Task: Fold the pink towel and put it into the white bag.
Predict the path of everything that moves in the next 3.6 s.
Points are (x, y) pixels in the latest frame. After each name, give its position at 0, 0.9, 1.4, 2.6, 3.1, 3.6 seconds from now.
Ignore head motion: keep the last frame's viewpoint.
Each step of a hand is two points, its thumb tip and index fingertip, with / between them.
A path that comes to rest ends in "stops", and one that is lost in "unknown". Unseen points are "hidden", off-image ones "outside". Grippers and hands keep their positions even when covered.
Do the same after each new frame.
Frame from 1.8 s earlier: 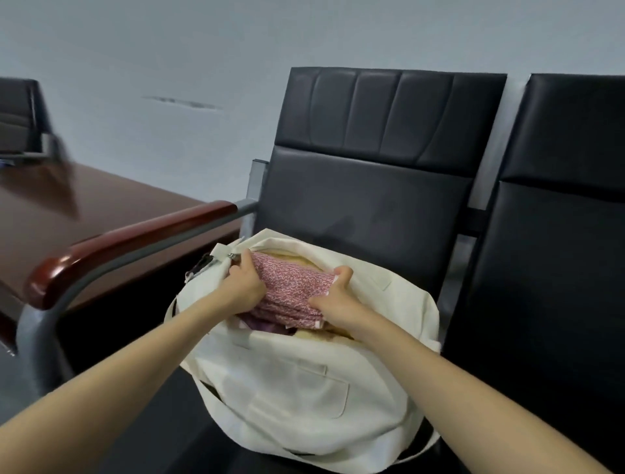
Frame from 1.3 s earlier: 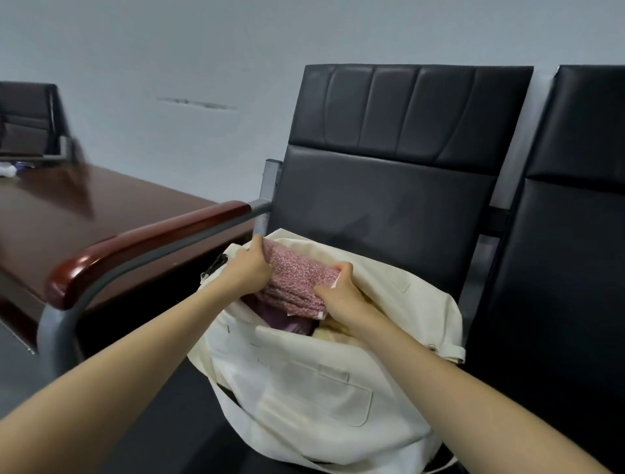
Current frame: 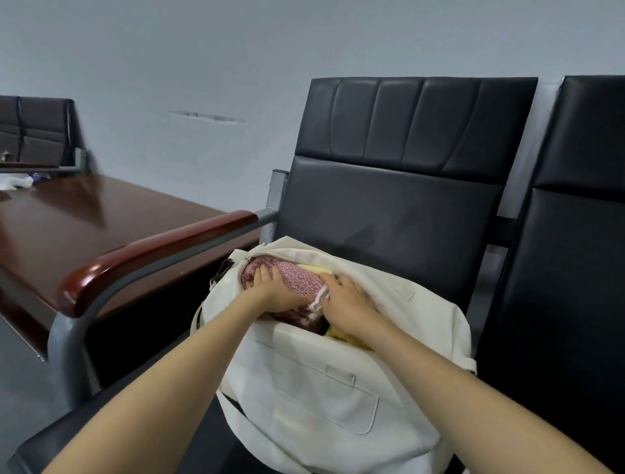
speckled dark pink towel: (289, 282) (286, 298) (290, 301) (290, 306) (281, 308) (281, 308)
left hand: (311, 297)/(270, 262) (265, 311)/(268, 278) (279, 273)/(285, 262) (289, 314)/(281, 330) outside unknown
right hand: (325, 298)/(318, 273) (311, 326)/(296, 313) (305, 298)/(311, 302) (336, 327)/(325, 321) outside unknown

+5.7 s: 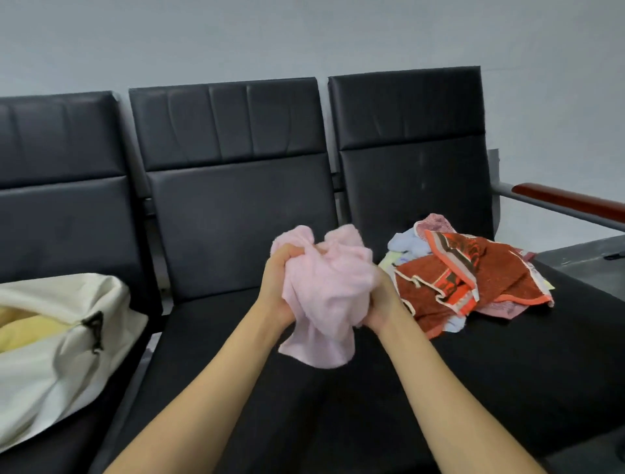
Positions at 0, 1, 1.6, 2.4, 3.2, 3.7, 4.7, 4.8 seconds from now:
light pink towel: (325, 291) (213, 362) (198, 354) (205, 375) (215, 372) (227, 373) (240, 376) (241, 375)
left hand: (313, 256)/(313, 264) (194, 401)/(193, 393) (163, 332)/(157, 342) (196, 386)/(197, 393) (160, 397)/(171, 411) (200, 421)/(193, 405) (202, 409)/(192, 411) (198, 416)/(191, 415)
right hand: (348, 265)/(338, 266) (272, 305)/(272, 298) (230, 352)/(222, 357) (199, 364)/(203, 370) (241, 425)/(252, 400) (245, 407)/(247, 386) (262, 394)/(265, 388) (266, 394)/(272, 391)

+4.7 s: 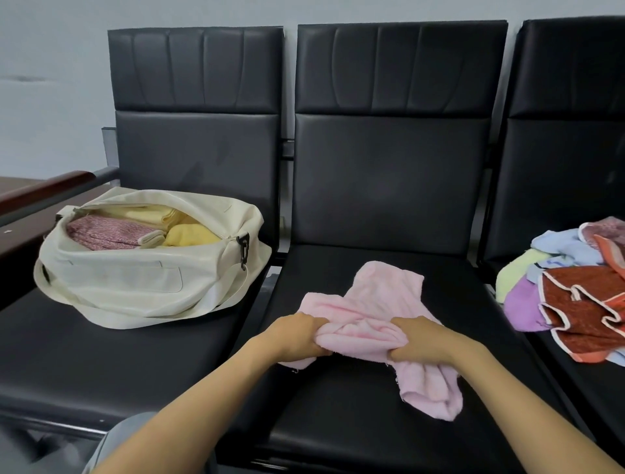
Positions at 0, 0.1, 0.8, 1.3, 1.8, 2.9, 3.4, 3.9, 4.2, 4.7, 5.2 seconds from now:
light pink towel: (373, 327) (374, 327) (375, 304) (379, 352) (375, 229) (377, 357) (380, 361) (384, 371) (375, 360) (386, 382) (381, 372)
left hand: (330, 343)/(319, 342) (325, 348)/(319, 344) (334, 313)/(324, 295) (314, 304)/(312, 284) (292, 192)/(299, 185) (317, 355)/(321, 341) (327, 343)/(322, 337) (347, 316)/(354, 323) (329, 299)/(329, 297) (314, 338)/(310, 346) (308, 287)/(300, 296)
right hand: (388, 351)/(389, 346) (391, 352)/(397, 351) (453, 272)/(435, 274) (452, 311)/(443, 277) (458, 202)/(449, 177) (420, 362)/(417, 362) (425, 319)/(420, 323) (356, 342)/(350, 312) (387, 309)/(398, 313) (424, 375)/(443, 384) (450, 312)/(449, 314)

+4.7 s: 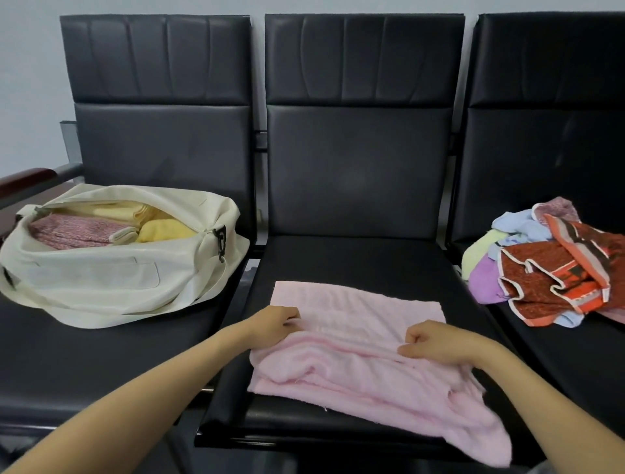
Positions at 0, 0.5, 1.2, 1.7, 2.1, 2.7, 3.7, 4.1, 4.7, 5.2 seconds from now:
light pink towel: (363, 358) (359, 350) (361, 356) (361, 356) (366, 343) (375, 226) (355, 205) (353, 302) (362, 358) (362, 356)
left hand: (294, 323)/(291, 331) (287, 276)/(280, 284) (291, 288)/(279, 279) (280, 296)/(277, 300) (269, 257)/(261, 269) (241, 98)/(241, 95) (253, 119)/(230, 139) (260, 268)/(265, 270) (279, 298)/(280, 296) (284, 298)/(271, 300)
right hand: (398, 348)/(414, 355) (420, 290)/(419, 292) (420, 298)/(426, 297) (428, 308)/(438, 306) (465, 280)/(481, 285) (570, 97)/(577, 95) (523, 116)/(508, 121) (470, 247)/(466, 257) (453, 309)/(456, 309) (443, 308)/(449, 317)

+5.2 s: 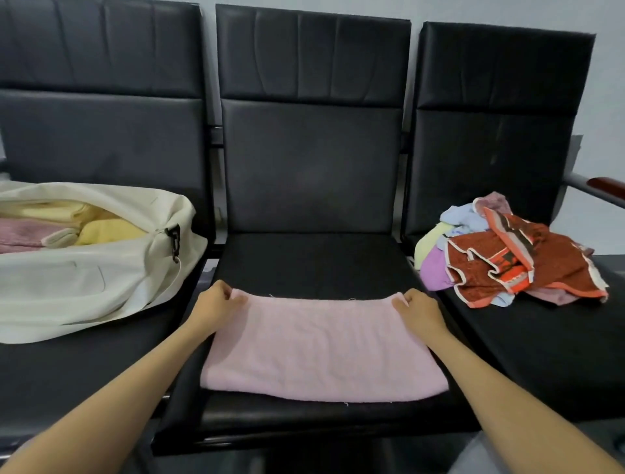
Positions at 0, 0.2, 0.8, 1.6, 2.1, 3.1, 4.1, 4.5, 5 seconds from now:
light pink towel: (323, 348) (322, 349) (297, 333) (351, 332) (355, 329) (353, 330) (302, 297) (294, 281) (295, 279)
left hand: (244, 296)/(230, 299) (251, 322)/(224, 312) (235, 294)/(226, 305) (363, 284)/(362, 285) (330, 301)/(332, 296) (336, 323)/(300, 317) (270, 302)/(271, 268) (258, 295)/(266, 266) (255, 280)/(261, 265)
right hand: (397, 297)/(402, 304) (396, 301)/(399, 289) (331, 325)/(329, 301) (374, 278)/(363, 300) (379, 314)/(387, 286) (370, 319)/(404, 315) (318, 297)/(317, 258) (321, 285)/(326, 257) (319, 276)/(322, 255)

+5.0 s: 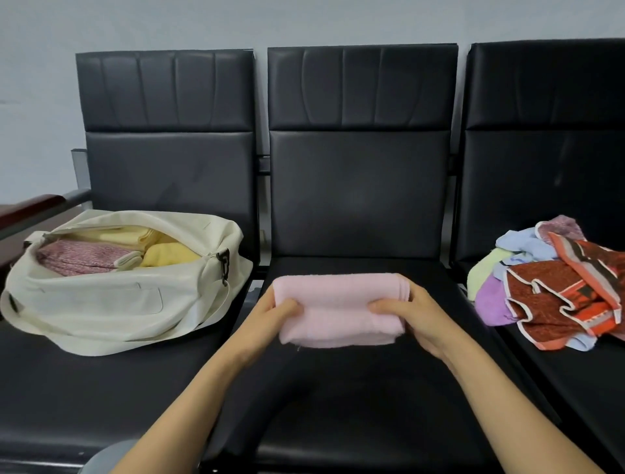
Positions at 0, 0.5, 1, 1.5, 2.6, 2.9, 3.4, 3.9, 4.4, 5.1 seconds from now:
light pink towel: (340, 309) (335, 327) (314, 314) (326, 293) (105, 257) (88, 271) (72, 268) (74, 265) (85, 245) (71, 269)
left hand: (300, 309)/(305, 293) (306, 325)/(297, 297) (294, 311)/(311, 275) (298, 276)/(304, 248) (68, 260)/(66, 242) (52, 270)/(56, 254) (44, 262)/(46, 273) (36, 252)/(41, 257) (51, 236)/(45, 236) (44, 258)/(30, 266)
right hand: (365, 308)/(368, 285) (364, 308)/(354, 316) (339, 332)/(351, 282) (339, 320)/(341, 291) (129, 259)/(150, 243) (97, 272)/(105, 270) (92, 275)/(93, 273) (104, 260)/(104, 257) (112, 243)/(110, 242) (94, 273)/(109, 255)

